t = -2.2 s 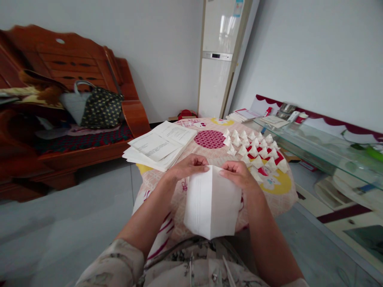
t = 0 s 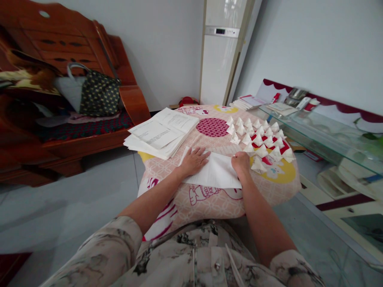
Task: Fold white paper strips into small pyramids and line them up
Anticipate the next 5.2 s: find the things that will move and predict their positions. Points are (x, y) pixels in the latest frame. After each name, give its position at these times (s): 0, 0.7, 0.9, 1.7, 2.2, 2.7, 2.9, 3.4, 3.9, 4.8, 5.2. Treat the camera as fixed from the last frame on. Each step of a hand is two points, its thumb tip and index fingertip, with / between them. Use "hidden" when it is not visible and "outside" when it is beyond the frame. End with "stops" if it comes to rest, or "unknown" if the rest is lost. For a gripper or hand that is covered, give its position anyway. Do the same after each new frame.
right hand: (235, 159)/(232, 160) (237, 160)/(234, 163) (237, 161)/(234, 163) (237, 164)/(234, 167) (237, 163)/(234, 169) (235, 165)/(233, 171) (236, 165)/(234, 171) (233, 167)/(235, 175) (235, 172)/(236, 179) (238, 179)/(237, 177) (239, 180)/(238, 179)

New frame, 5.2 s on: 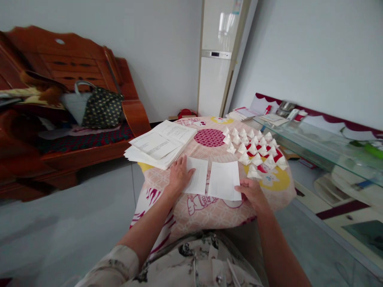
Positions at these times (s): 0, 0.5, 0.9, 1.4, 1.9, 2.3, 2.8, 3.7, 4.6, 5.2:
white paper sheet, first half: (224, 180) (224, 181) (224, 180) (213, 150) (212, 165) (213, 166) (211, 167) stops
white paper sheet, second half: (195, 175) (180, 151) (169, 146) stops
left hand: (192, 168)/(186, 156) (170, 144)/(171, 133) (165, 136)/(163, 127) (207, 141)/(206, 142) (203, 171)/(213, 166) (206, 167)/(199, 174) (201, 163)/(198, 168) stops
right hand: (236, 188)/(235, 187) (236, 187)/(235, 188) (234, 186)/(233, 186) (223, 157)/(224, 157) (227, 175)/(217, 172) (224, 171)/(226, 175) (222, 166)/(224, 172) stops

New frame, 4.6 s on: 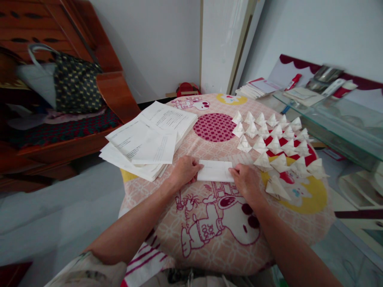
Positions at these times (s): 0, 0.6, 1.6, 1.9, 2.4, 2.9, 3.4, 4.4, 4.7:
left hand: (202, 166)/(198, 173) (201, 166)/(197, 173) (203, 167)/(211, 170) (215, 178)/(220, 173) (213, 191)/(220, 174) (214, 193)/(219, 175) (214, 193)/(219, 173) (198, 188)/(200, 189) (211, 186)/(218, 181)
right hand: (232, 169)/(235, 175) (232, 169)/(235, 175) (232, 169)/(233, 173) (231, 168)/(233, 174) (235, 164)/(232, 167) (222, 179)/(218, 181) (231, 182)/(229, 183) (226, 172)/(221, 170) (226, 170)/(221, 169)

